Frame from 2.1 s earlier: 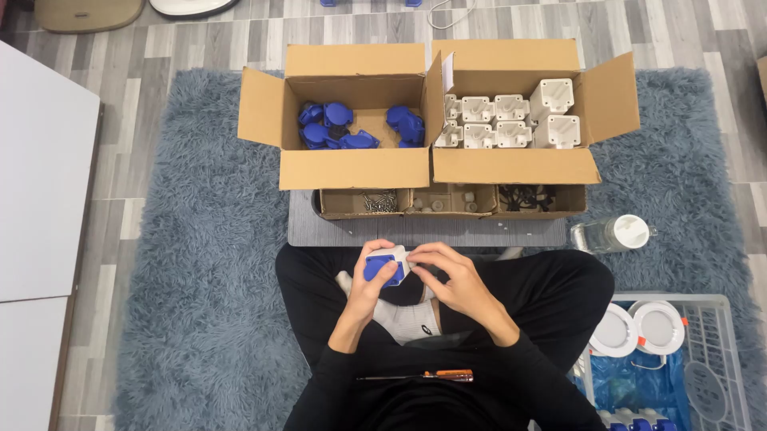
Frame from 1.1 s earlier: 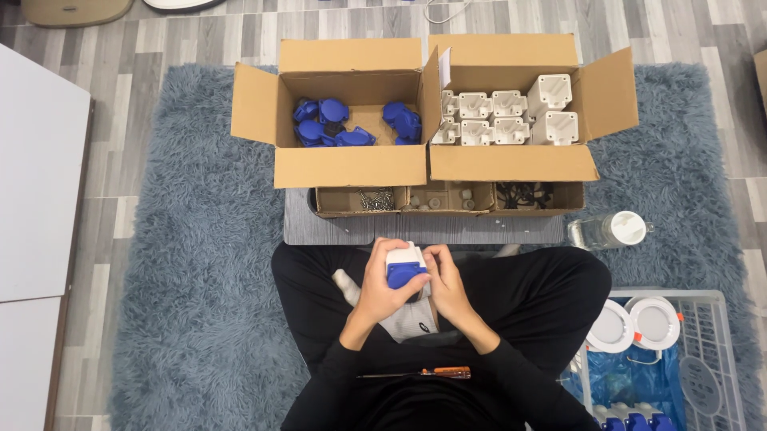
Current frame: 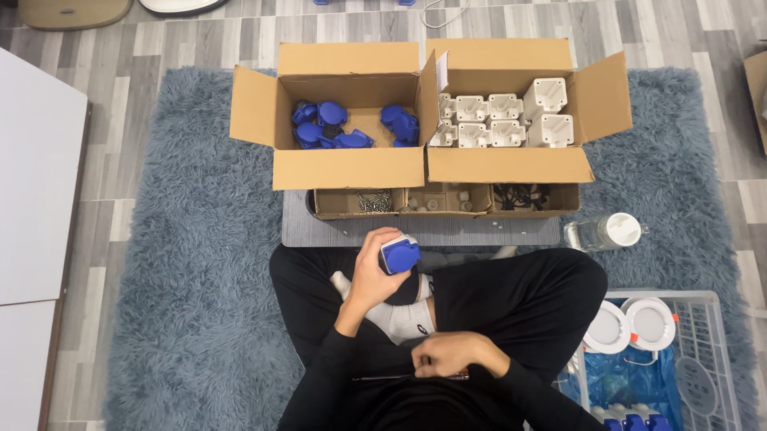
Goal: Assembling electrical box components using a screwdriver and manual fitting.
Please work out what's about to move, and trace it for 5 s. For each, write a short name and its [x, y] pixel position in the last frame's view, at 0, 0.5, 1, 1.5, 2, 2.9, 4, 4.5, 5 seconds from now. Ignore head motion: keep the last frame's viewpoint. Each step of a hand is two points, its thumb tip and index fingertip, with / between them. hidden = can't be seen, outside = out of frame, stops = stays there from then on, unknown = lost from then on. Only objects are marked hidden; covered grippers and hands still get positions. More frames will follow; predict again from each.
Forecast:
white socket box with blue lid: [399, 255] [403, 250] [404, 248] [405, 248] [414, 248] [414, 240] stops
orange-handled screwdriver: [418, 376] [419, 378] [410, 359] [432, 317] [431, 209] [431, 199] [463, 217] [468, 221] [472, 222]
small metal screw: hidden hidden hidden hidden hidden [366, 200] [374, 227] [373, 232] [384, 234]
left hand: [407, 267]/[398, 238] [418, 260]/[398, 234] [420, 257]/[398, 234] [425, 258]/[398, 232] [434, 266]/[408, 225] [432, 273]/[398, 224] [375, 234]/[372, 221] [376, 235]/[378, 227] [381, 238]/[385, 230]
right hand: [421, 375]/[424, 372] [442, 378]/[441, 375] [433, 363]/[427, 354] [448, 316]/[439, 298] [470, 223]/[491, 197] [471, 202]/[486, 187] [518, 212]/[530, 198] [521, 216]/[536, 197] [521, 219]/[539, 191]

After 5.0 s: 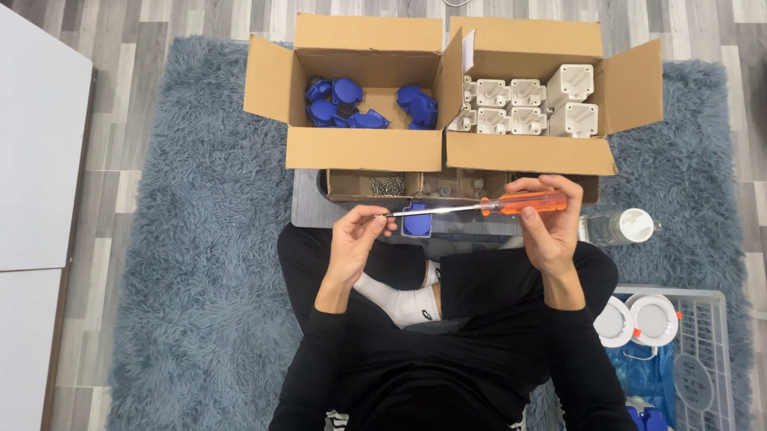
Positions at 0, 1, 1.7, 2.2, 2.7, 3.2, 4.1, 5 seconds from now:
orange-handled screwdriver: [482, 207] [475, 191] [448, 193] stops
small metal screw: [387, 215] [432, 214] [429, 217] [428, 218] [428, 218] hidden hidden hidden
left hand: [384, 219]/[388, 211] [432, 244]/[417, 216] stops
right hand: [529, 207]/[549, 179] [490, 187]/[514, 143] [438, 182]/[447, 140] [467, 198]/[439, 149] [429, 185]/[436, 142] [452, 202]/[433, 160] [444, 196]/[438, 160] [442, 192]/[444, 153]

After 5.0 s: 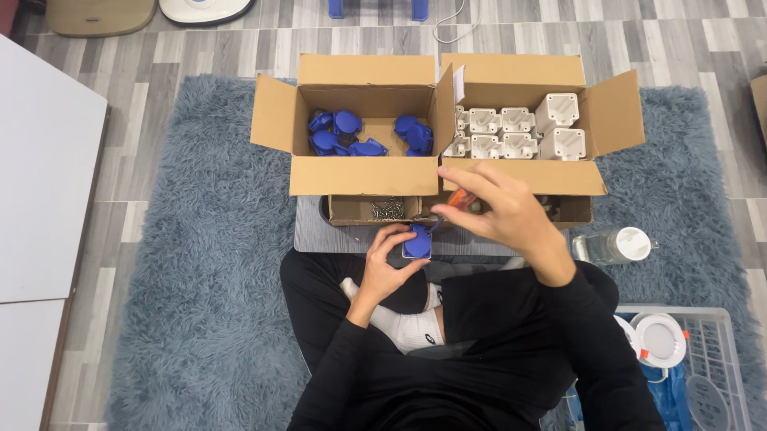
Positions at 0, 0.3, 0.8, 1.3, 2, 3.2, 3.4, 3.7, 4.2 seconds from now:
right hand: [440, 207]/[440, 170] [453, 215]/[437, 171] [442, 205]/[442, 166] [469, 215]/[439, 169] [460, 217]/[435, 173] [449, 225]/[430, 189] [440, 225]/[432, 185] [434, 216]/[434, 177] [460, 214]/[485, 191]

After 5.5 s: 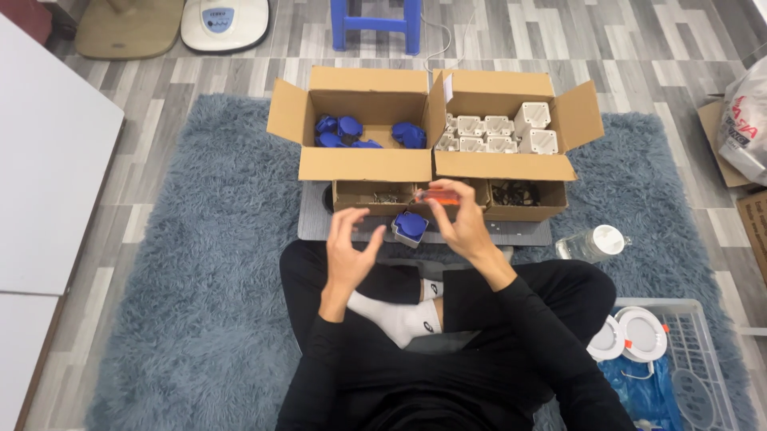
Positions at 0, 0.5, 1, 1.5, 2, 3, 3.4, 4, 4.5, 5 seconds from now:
orange-handled screwdriver: [422, 195] [449, 191] [464, 196] [472, 208] [471, 213] [460, 222] [461, 228] [488, 205] [487, 185] [474, 181]
small metal screw: hidden [374, 186] [385, 188] [372, 203] [375, 210] [374, 215] [378, 219] [420, 227] [445, 214] [440, 209]
left hand: [384, 228]/[368, 210] [377, 198]/[368, 178] [384, 192]/[389, 183] [368, 207]/[364, 200] [370, 212]/[366, 208] [362, 210]/[361, 212] [367, 211]/[364, 213] [421, 232]/[411, 210] [430, 242]/[410, 209] [432, 242]/[413, 212]
right hand: [429, 200]/[442, 184] [479, 196]/[501, 183] [496, 199]/[520, 188] [510, 210]/[533, 198] [510, 215]/[534, 204] [489, 233]/[513, 223] [490, 240]/[511, 231] [506, 201]/[546, 160] [499, 178]/[524, 141] [481, 175]/[501, 136]

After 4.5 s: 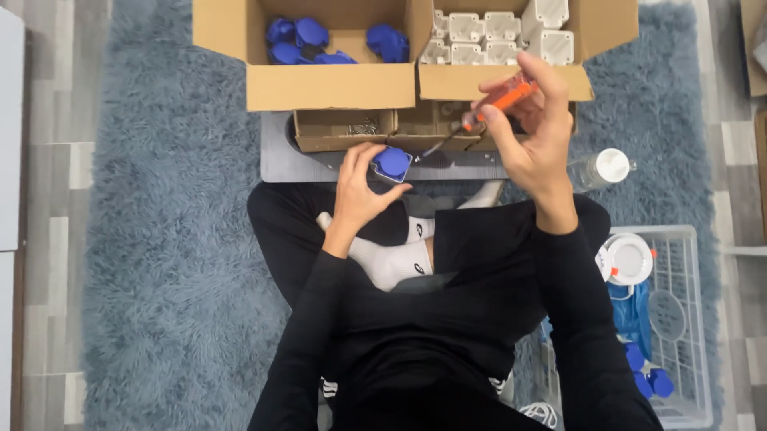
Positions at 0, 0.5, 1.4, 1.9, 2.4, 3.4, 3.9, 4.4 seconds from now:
orange-handled screwdriver: [471, 121] [455, 114] [434, 120] [432, 117] [431, 122] stops
right hand: [487, 110]/[522, 57] [465, 105]/[492, 49] [413, 112]/[433, 48] [423, 107]/[428, 53] [449, 119]/[428, 59] [440, 126]/[418, 66] [408, 117]/[422, 66] [423, 124]/[415, 73]

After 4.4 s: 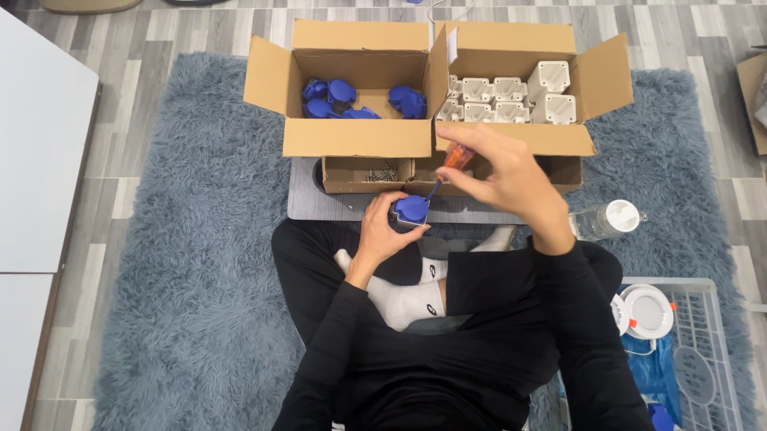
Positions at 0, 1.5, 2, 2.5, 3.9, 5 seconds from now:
right hand: [440, 171]/[435, 129] [449, 176]/[433, 127] [421, 166]/[430, 130] [442, 176]/[427, 136] [430, 180]/[427, 135] [434, 182]/[427, 134]

